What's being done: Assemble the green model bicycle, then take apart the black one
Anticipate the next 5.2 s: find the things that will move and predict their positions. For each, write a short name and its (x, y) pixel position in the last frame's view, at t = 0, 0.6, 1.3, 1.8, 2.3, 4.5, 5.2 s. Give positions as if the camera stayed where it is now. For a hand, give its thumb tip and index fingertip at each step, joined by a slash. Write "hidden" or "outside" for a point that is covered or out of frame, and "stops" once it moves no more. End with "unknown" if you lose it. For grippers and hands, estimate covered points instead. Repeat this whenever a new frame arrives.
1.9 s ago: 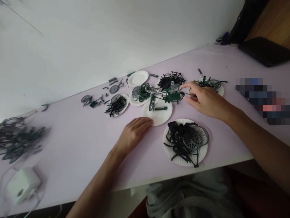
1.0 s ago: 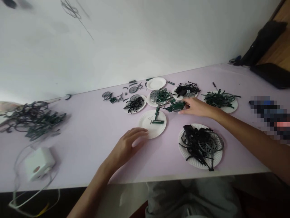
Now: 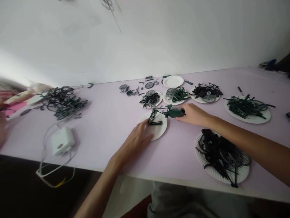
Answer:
green model bicycle: (167, 113) (132, 112) (123, 110) stops
white paper plate: (155, 125) (127, 121) (121, 120) stops
small black-handled screwdriver: hidden hidden hidden (155, 107) (220, 107) (219, 119) (219, 119)
left hand: (152, 135)/(150, 121) (124, 127)/(121, 118) (116, 123)/(111, 114) (110, 122)/(100, 115) (179, 168)/(180, 152) (185, 133)/(190, 133) (174, 121)/(175, 121)
right hand: (175, 119)/(176, 116) (142, 117)/(145, 114) (134, 115)/(138, 111) (149, 110)/(152, 108) (213, 108)/(210, 108) unknown

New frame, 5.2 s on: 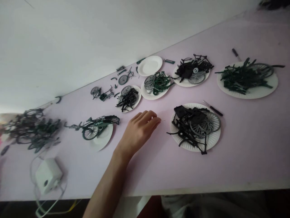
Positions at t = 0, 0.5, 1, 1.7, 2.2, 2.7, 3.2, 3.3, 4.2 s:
small black-handled screwdriver: (214, 109) (214, 109) (214, 109) (216, 106) (217, 94) (194, 119) (194, 125) (193, 124) (198, 130)
black model bicycle fork piece: (174, 133) (174, 133) (171, 128) (165, 121) (164, 121) (186, 130) (185, 139) (182, 134) (178, 131)
left hand: (159, 122)/(160, 122) (173, 132)/(172, 125) (169, 131)/(169, 130) (163, 121)/(163, 120) (164, 120)/(160, 119) (182, 138)/(189, 133) (192, 145)/(190, 141) (184, 136)/(182, 136) (182, 134)/(179, 133)

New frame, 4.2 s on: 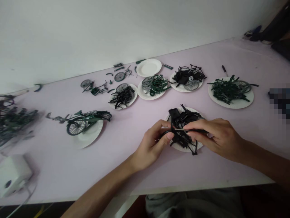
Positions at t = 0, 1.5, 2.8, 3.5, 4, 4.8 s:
small black-handled screwdriver: (189, 130) (186, 131) (190, 131) (188, 130) (188, 119) (184, 110)
black model bicycle fork piece: (171, 131) (172, 132) (175, 132) (173, 132) (176, 119) (164, 117)
left hand: (175, 133)/(172, 133) (175, 133)/(170, 136) (177, 134)/(174, 135) (176, 134)/(173, 135) (179, 123)/(177, 120) (166, 121)/(165, 119)
right hand: (189, 131)/(184, 130) (187, 129)/(192, 134) (186, 132)/(187, 133) (187, 130)/(185, 132) (188, 118)/(184, 120) (184, 109)/(183, 111)

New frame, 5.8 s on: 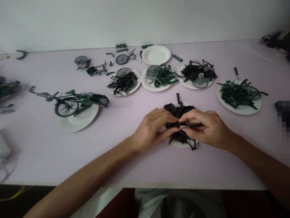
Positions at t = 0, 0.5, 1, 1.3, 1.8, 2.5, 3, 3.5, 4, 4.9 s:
small black-handled screwdriver: (191, 125) (190, 122) (195, 117) (193, 118) (192, 118) (186, 120) (185, 120) (188, 121) (197, 115) (213, 111)
black model bicycle fork piece: (174, 125) (174, 122) (171, 118) (170, 119) (170, 120) (169, 120) (169, 120) (173, 123) (171, 120) (168, 121)
gray spoked model wheel: (190, 125) (190, 125) (190, 125) (190, 125) (190, 125) (190, 125) (190, 125) (190, 125) (190, 125) (199, 119)
left hand: (181, 130)/(179, 125) (177, 126)/(175, 122) (174, 122)/(172, 121) (173, 123)/(172, 122) (174, 122)/(171, 122) (174, 123)/(172, 122) (173, 122)/(171, 121) (177, 127)/(176, 125) (174, 123)/(175, 119) (166, 120)/(168, 116)
right hand: (183, 128)/(180, 124) (184, 126)/(184, 120) (190, 118)/(186, 117) (189, 119)/(183, 119) (189, 120)/(183, 120) (186, 117)/(189, 125) (184, 119)/(185, 125) (181, 123)/(180, 125) (189, 115)/(188, 118) (200, 124)/(197, 117)

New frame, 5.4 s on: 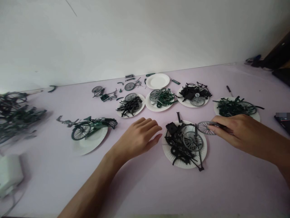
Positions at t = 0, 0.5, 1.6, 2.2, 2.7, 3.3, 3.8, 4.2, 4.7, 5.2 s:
black model bicycle fork piece: (169, 139) (169, 139) (169, 139) (174, 139) (171, 137) (172, 142) (181, 145) (176, 144) (178, 143) (172, 137)
gray spoked model wheel: (208, 128) (206, 124) (204, 132) (195, 147) (195, 145) (194, 147) (202, 149) (214, 138) (206, 141) (205, 139)
left hand: (162, 134)/(162, 132) (164, 149)/(163, 148) (174, 146)/(180, 144) (172, 141)/(177, 138) (170, 138)/(175, 135) (172, 141)/(169, 133) (179, 152)/(185, 150) (174, 147)/(177, 144) (176, 147)/(179, 145) (171, 140)/(173, 138)
right hand: (209, 129)/(215, 135) (208, 123)/(216, 132) (191, 127)/(197, 131) (185, 147)/(184, 143) (188, 142)/(183, 139) (181, 147)/(179, 142) (187, 149)/(183, 147) (198, 132)/(193, 131) (194, 137)/(187, 135) (195, 133)/(191, 126)

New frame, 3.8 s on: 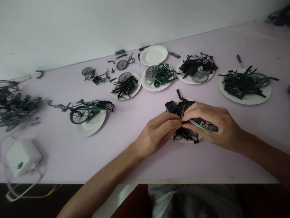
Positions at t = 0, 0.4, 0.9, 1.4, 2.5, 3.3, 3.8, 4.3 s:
black model bicycle fork piece: (181, 122) (176, 123) (178, 121) (171, 116) (179, 123) (181, 125) (182, 128) (173, 119)
gray spoked model wheel: (204, 124) (220, 111) (210, 116) (210, 113) (196, 126) (197, 128) (197, 130) (188, 121)
left hand: (179, 129)/(185, 127) (174, 125)/(177, 122) (176, 125)/(179, 123) (170, 118)/(172, 116) (183, 128)/(180, 127) (186, 131)/(180, 129) (188, 134)/(183, 134) (180, 121)/(172, 125)
right hand: (187, 125)/(182, 124) (200, 108)/(195, 107) (195, 114)/(187, 112) (197, 110)/(192, 102) (186, 127)/(180, 120) (187, 124)/(181, 122) (188, 127)/(183, 127) (182, 140)/(181, 106)

